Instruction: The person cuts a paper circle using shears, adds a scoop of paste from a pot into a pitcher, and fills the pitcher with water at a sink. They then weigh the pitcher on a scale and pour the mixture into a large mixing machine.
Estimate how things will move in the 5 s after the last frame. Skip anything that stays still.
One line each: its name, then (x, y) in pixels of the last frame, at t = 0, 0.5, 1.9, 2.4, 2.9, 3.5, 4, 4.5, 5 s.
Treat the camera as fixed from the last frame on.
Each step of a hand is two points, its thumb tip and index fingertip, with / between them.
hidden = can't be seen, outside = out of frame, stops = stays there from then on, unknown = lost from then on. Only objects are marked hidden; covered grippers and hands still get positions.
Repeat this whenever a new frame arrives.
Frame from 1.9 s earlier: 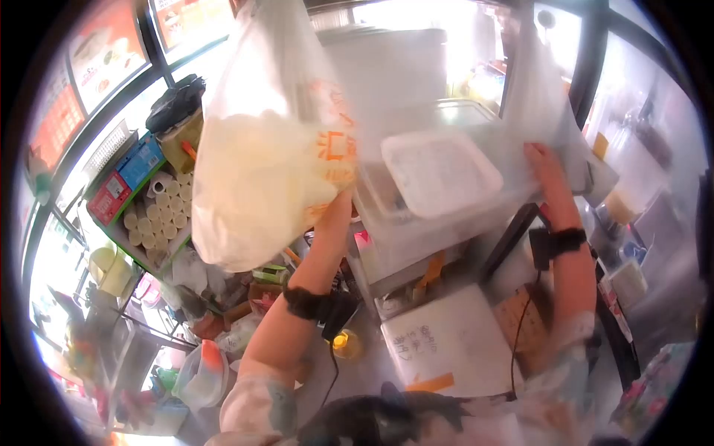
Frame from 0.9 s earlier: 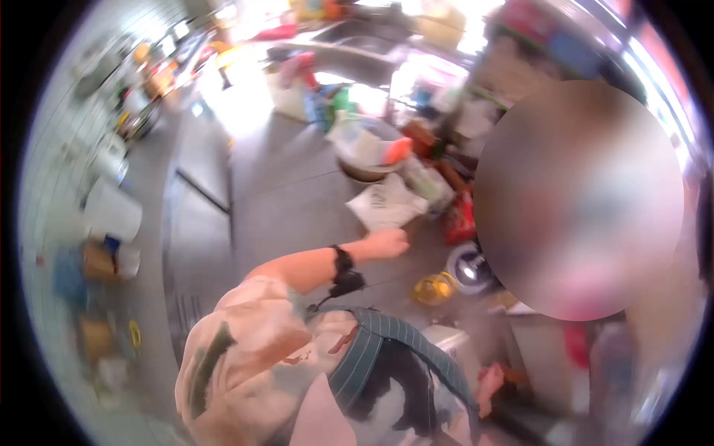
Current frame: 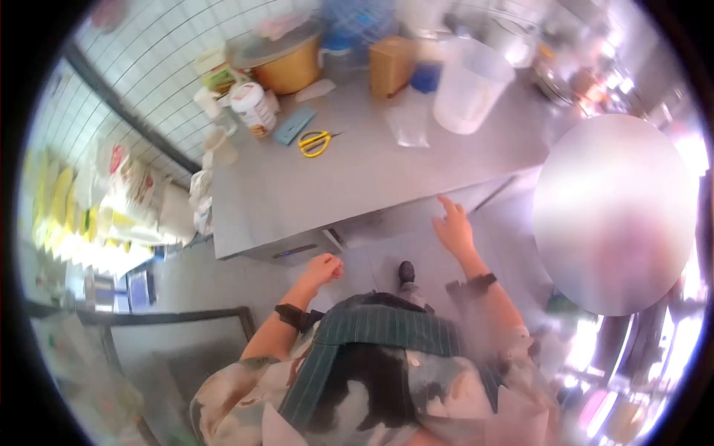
round white paper sheet: (315, 90) (315, 90) (300, 85) (298, 141) (287, 177) (274, 187) (245, 211) (245, 200) (258, 195)
small clear plastic bag: (408, 125) (386, 131) (246, 198) (237, 194) stops
left hand: (338, 257)/(340, 263) (369, 182)/(370, 189) (239, 156)/(246, 158) (274, 139)/(278, 138) (262, 176)/(263, 172) (236, 182)/(248, 179) (221, 194)/(235, 200) (233, 196)/(237, 194) (245, 187)/(255, 189)
right hand: (436, 217)/(441, 197) (399, 145)/(396, 132) (317, 95)/(316, 88) (327, 132)/(320, 128) (304, 166)/(298, 154) (299, 162)/(292, 166) (261, 178)/(254, 183) (251, 191)/(250, 189) (267, 176)/(262, 179)

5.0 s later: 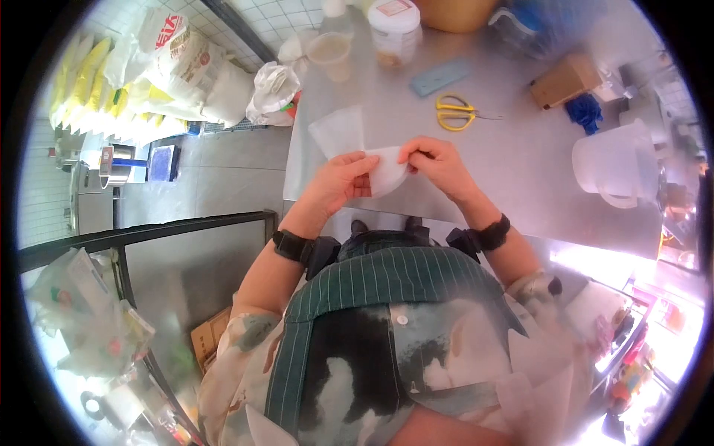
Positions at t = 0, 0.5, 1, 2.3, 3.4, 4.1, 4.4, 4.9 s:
round white paper sheet: (386, 171) (397, 173) (387, 151) (376, 125) (381, 138) (366, 147) (375, 157) (374, 162)
yellow-handled shears: (459, 113) (459, 113) (455, 112) (430, 181) (413, 193) (413, 199) stops
left hand: (373, 154)/(382, 159) (385, 156)/(388, 164) (373, 145)/(373, 151) (372, 132)/(376, 129) (375, 148)/(377, 145) (360, 156)/(364, 153) (369, 165)/(371, 160) (365, 162)/(370, 161)
right hand: (410, 155)/(402, 157) (418, 154)/(413, 160) (450, 111)/(454, 104) (432, 193)/(424, 160) (401, 192)/(398, 173) (399, 200)/(391, 182) stops

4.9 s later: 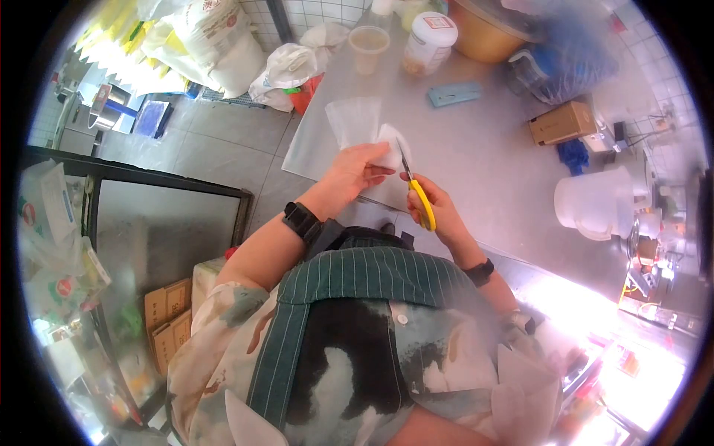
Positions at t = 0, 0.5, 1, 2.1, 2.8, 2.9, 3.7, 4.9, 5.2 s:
round white paper sheet: (392, 147) (391, 159) (376, 162) (382, 157) (364, 145) (366, 143) (377, 142) (350, 137) (361, 137)
yellow-handled shears: (418, 196) (422, 201) (417, 192) (416, 179) (424, 156) (421, 161) (407, 178) (417, 168) (460, 173)
left hand: (385, 145)/(387, 146) (386, 150)/(389, 153) (379, 149)/(379, 154) (385, 143)/(389, 146) (367, 131)/(367, 136) (365, 128)/(366, 134) (372, 130)/(377, 133) (343, 123)/(339, 124) (354, 122)/(352, 125)
right hand: (411, 189)/(403, 175) (413, 196)/(403, 181) (409, 188)/(398, 173) (405, 172)/(394, 161) (411, 151)/(405, 143) (408, 154)/(407, 143) (394, 171)/(390, 156) (417, 167)/(417, 146) (460, 172)/(464, 155)

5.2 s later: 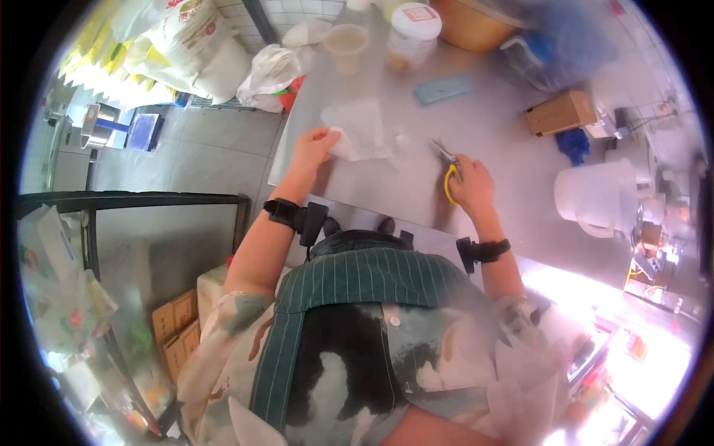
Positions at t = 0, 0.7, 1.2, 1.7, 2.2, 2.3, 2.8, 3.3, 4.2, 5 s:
round white paper sheet: (345, 145) (343, 146) (343, 153) (369, 169) (212, 151) (198, 148) (163, 134) (141, 179) (99, 194) (85, 230)
yellow-handled shears: (452, 174) (463, 162) (463, 162) (463, 162) (463, 162) (463, 162) hidden hidden hidden hidden
small clear plastic bag: (356, 123) (356, 123) (341, 125) (413, 170) (278, 105) (223, 107) hidden hidden (87, 124) (58, 180)
left hand: (336, 131)/(335, 133) (344, 135)/(341, 138) (344, 140)/(351, 141) (370, 158)/(377, 159) (207, 149)/(215, 148) (190, 145)/(197, 143) (156, 138)/(156, 133) (138, 182)/(140, 182) (97, 200)/(98, 195) (84, 230)/(85, 231)
right hand: (452, 174)/(456, 155) (401, 130)/(404, 120) (358, 148)/(360, 142) (418, 167)/(423, 169) (323, 131)/(327, 129) (275, 121)/(280, 120) (228, 95)/(235, 96) (185, 77)/(191, 78) (102, 119)/(104, 120) (67, 174)/(68, 174)

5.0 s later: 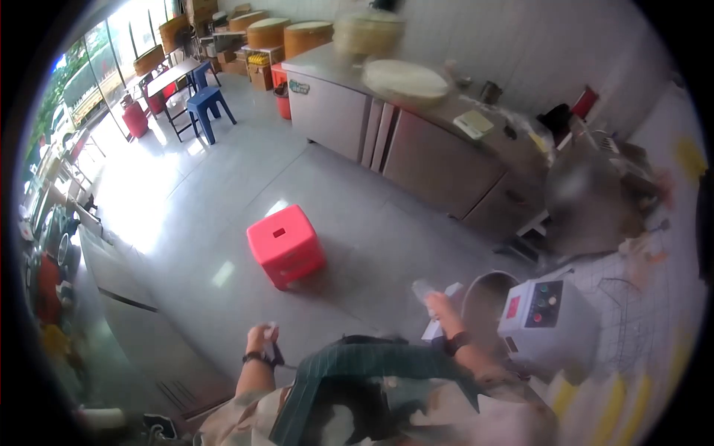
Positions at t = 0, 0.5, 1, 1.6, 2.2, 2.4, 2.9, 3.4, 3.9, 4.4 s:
round white paper sheet: (270, 330) (273, 252) (248, 197) (218, 140) (203, 105) hidden hidden hidden hidden (205, 91)
small clear plastic bag: (423, 291) (390, 167) (313, 106) (261, 78) (285, 70) (290, 80) hidden hidden hidden hidden
curved white paper offcut: hidden hidden (323, 109) (265, 81) hidden hidden hidden hidden hidden hidden
left hand: (272, 326)/(270, 324) (265, 244)/(266, 247) (243, 192)/(244, 196) (214, 139)/(217, 142) (203, 104)/(202, 106) (211, 75)/(209, 78) (223, 66)/(221, 70) (210, 74)/(208, 78) (190, 91)/(187, 97) (207, 89)/(207, 93)
right hand: (428, 294)/(425, 295) (394, 169)/(392, 171) (316, 104)/(315, 108) (262, 76)/(261, 80) (285, 69)/(283, 72) (291, 80)/(290, 83) (299, 87)/(301, 89) (245, 70)/(244, 72) (191, 91)/(188, 97) (203, 90)/(203, 96)

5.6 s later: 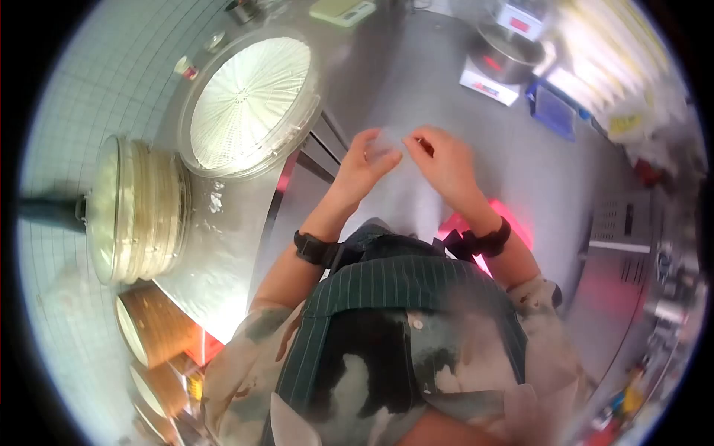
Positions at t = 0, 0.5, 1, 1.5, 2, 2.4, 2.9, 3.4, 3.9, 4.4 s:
round white paper sheet: (387, 145) (405, 12) outside outside outside outside hidden hidden hidden hidden
left hand: (386, 145)/(384, 137) (391, 10)/(401, 15) outside outside outside outside outside outside (396, 35)/(395, 41) (463, 127)/(455, 138)
right hand: (415, 140)/(417, 136) (433, 6)/(427, 14) outside outside outside outside outside outside outside outside

